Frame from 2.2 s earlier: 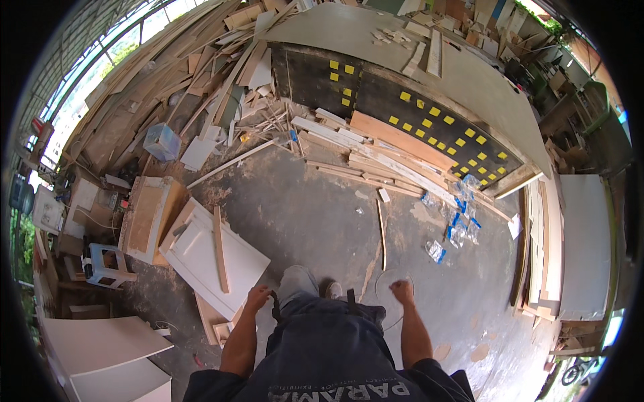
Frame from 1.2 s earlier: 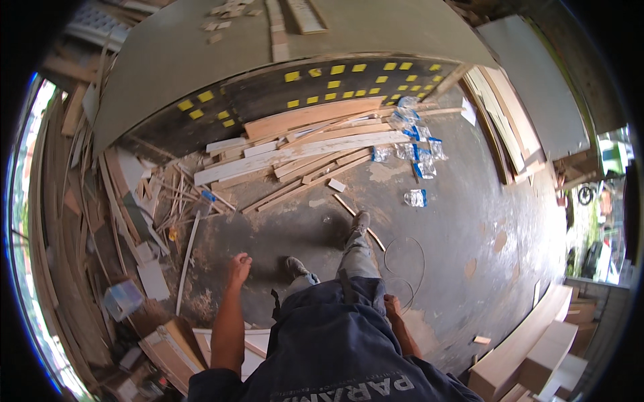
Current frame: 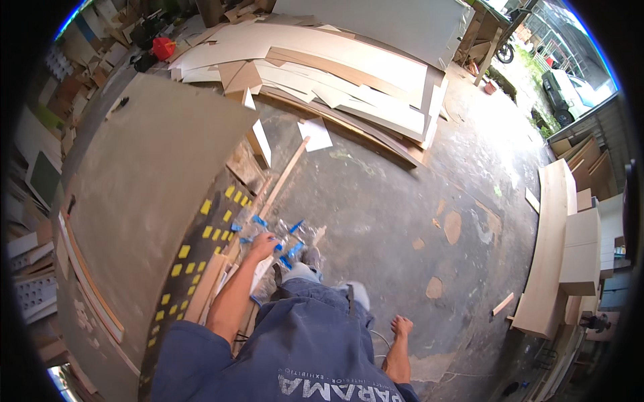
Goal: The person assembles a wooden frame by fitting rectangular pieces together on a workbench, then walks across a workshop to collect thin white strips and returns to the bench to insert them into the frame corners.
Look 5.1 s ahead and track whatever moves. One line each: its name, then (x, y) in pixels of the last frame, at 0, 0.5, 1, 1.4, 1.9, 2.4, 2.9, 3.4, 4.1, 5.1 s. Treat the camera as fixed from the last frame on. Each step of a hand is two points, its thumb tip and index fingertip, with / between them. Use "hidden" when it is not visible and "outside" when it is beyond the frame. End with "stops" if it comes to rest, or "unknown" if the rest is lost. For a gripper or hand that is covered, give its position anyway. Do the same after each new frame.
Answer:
left hand: (279, 245)/(274, 238) (325, 123)/(321, 121) (281, 67)/(277, 70) (241, 23)/(233, 25) (193, 62)/(191, 72) (143, 69)/(142, 76) (94, 88)/(92, 96) (116, 155)/(118, 156) (62, 215)/(65, 220) (69, 264)/(71, 263)
right hand: (397, 315)/(396, 317) (383, 236)/(383, 238) (381, 61)/(380, 65) (324, 94)/(326, 97) (260, 65)/(261, 66) (144, 68)/(144, 70) (173, 76)/(176, 74) (92, 119)/(94, 119) (87, 154)/(90, 152) (55, 239)/(56, 237)

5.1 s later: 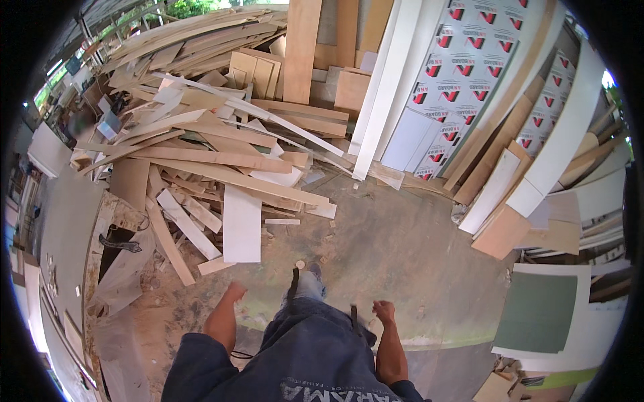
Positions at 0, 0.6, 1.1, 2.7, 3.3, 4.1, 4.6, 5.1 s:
long white plywood strip: (257, 111) (257, 111) (265, 115) (358, 169) (360, 185) (337, 177) (315, 201) (352, 227)
bundle of short white plywood strips: hidden hidden hidden hidden hidden hidden (472, 288) (455, 321)
left hand: (247, 291)/(245, 293) (301, 226)/(298, 229) (326, 256)/(322, 263) (431, 226)/(417, 242) (430, 210)/(418, 224) (424, 282)/(422, 282) (448, 278)/(453, 298) (430, 285)/(414, 304)
right hand: (373, 301)/(373, 305) (365, 216)/(368, 221) (319, 164)/(322, 157) (386, 188)/(359, 190) (392, 197)/(374, 192) (391, 251)/(374, 236) (387, 275)/(380, 275) (370, 251)/(349, 255)

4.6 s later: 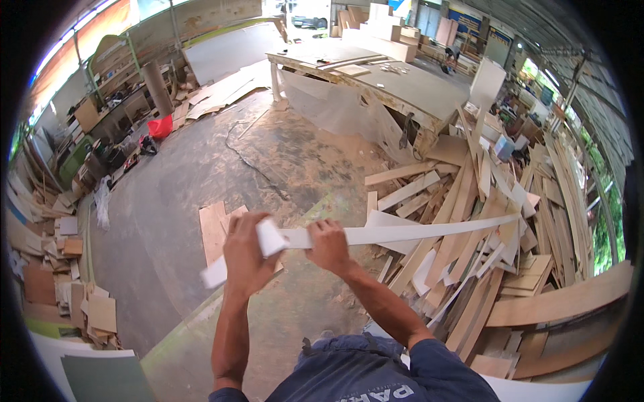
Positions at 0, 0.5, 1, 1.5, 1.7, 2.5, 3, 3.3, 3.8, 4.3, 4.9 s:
long white plywood strip: (387, 234) (356, 247) (361, 217) (360, 186) (358, 171) (335, 157) (331, 166) (322, 145) (353, 133) (355, 134) (333, 140)
bundle of short white plywood strips: (243, 253) (220, 264) (236, 226) (246, 217) (253, 204) (246, 124) (236, 105) (242, 120) (269, 127) (296, 78) (277, 86)
left hand: (274, 238)/(261, 218) (265, 276)/(265, 251) (294, 239)/(283, 226) (303, 213)/(283, 213) (288, 181)/(279, 191) (249, 112)/(245, 112) (251, 111)/(248, 99) (268, 141)/(261, 135) (289, 134)/(281, 132) (304, 79)/(298, 78) (284, 88)/(282, 89)
right hand: (304, 244)/(309, 232) (326, 264)/(334, 239) (331, 237)/(334, 228) (322, 210)/(334, 205) (317, 181)/(328, 182) (299, 149)/(305, 136) (307, 163)/(320, 169) (300, 159)/(315, 166) (309, 137)/(322, 141) (318, 96)/(323, 99) (319, 144)/(327, 150)

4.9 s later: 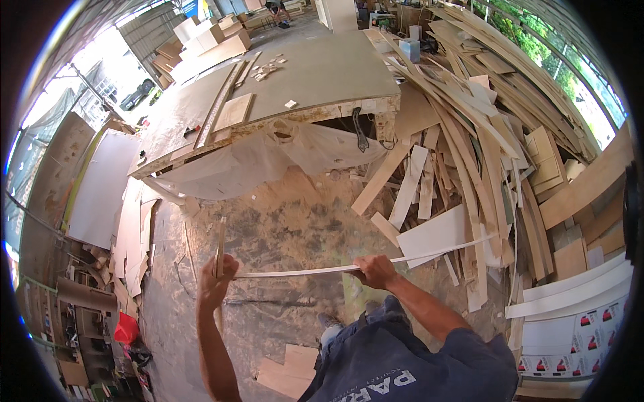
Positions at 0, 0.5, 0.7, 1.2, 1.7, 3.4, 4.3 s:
long white plywood strip: (372, 264) (364, 271) (372, 268) (377, 248) (409, 211) hidden hidden
bundle of short white plywood strips: (219, 266) (251, 286) (279, 302) (282, 295) (256, 239) (221, 244) (139, 231)
left hand: (234, 261)/(228, 258) (281, 297)/(269, 288) (283, 313)/(281, 305) (266, 311)/(267, 304) (257, 258)/(258, 251) (229, 246)/(218, 240) (127, 234)/(134, 235)
right hand: (348, 272)/(360, 267) (310, 291)/(325, 283) (312, 299)/(322, 289) (303, 289)/(327, 277) (274, 218)/(301, 215) (401, 188)/(399, 191) (152, 222)/(152, 223)

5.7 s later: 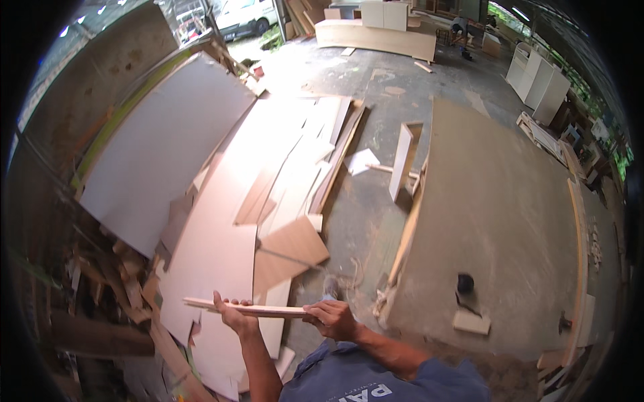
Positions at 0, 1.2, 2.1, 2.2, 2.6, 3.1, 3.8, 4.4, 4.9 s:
bundle of short white plywood strips: (262, 311) (353, 78) (396, 48) (402, 44) (431, 39) (443, 35) (465, 35) (472, 34) (479, 33)
left hand: (211, 293)/(225, 303) (343, 71)/(344, 77) (394, 45)/(393, 50) (399, 42)/(397, 47) (432, 36)/(430, 40) (441, 34)/(441, 38) (466, 34)/(466, 37) (474, 34)/(473, 35) (483, 32)/(482, 33)
right hand: (308, 318)/(306, 309) (379, 86)/(376, 88) (415, 53)/(413, 56) (419, 48)/(418, 49) (442, 49)/(444, 48) (454, 40)/(457, 38) (474, 42)/(475, 42) (484, 40)/(484, 42) (488, 42)/(488, 43)

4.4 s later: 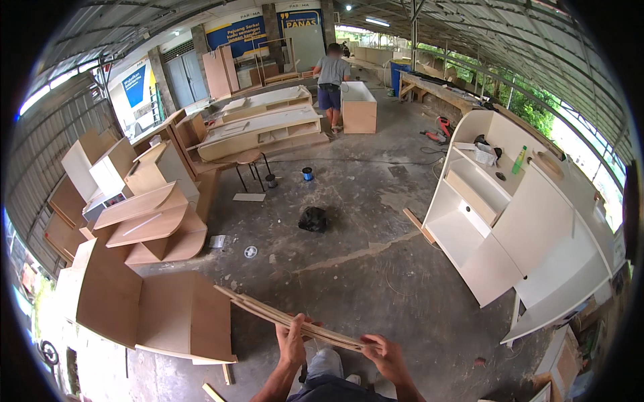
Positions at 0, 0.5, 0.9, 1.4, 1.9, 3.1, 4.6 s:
bundle of short white plywood strips: (294, 323) (333, 196) (382, 142) (394, 111) (433, 105) (489, 115) (483, 120)
left hand: (300, 316)/(298, 317) (348, 199)/(344, 201) (393, 150)/(389, 150) (396, 116)/(393, 120) (433, 110)/(433, 111) (490, 115)/(489, 117) (480, 123)/(479, 119)
right hand: (361, 349)/(363, 341) (378, 246)/(379, 241) (396, 188)/(399, 184) (403, 141)/(405, 142) (431, 124)/(435, 126) (504, 139)/(505, 140) (507, 145)/(511, 147)

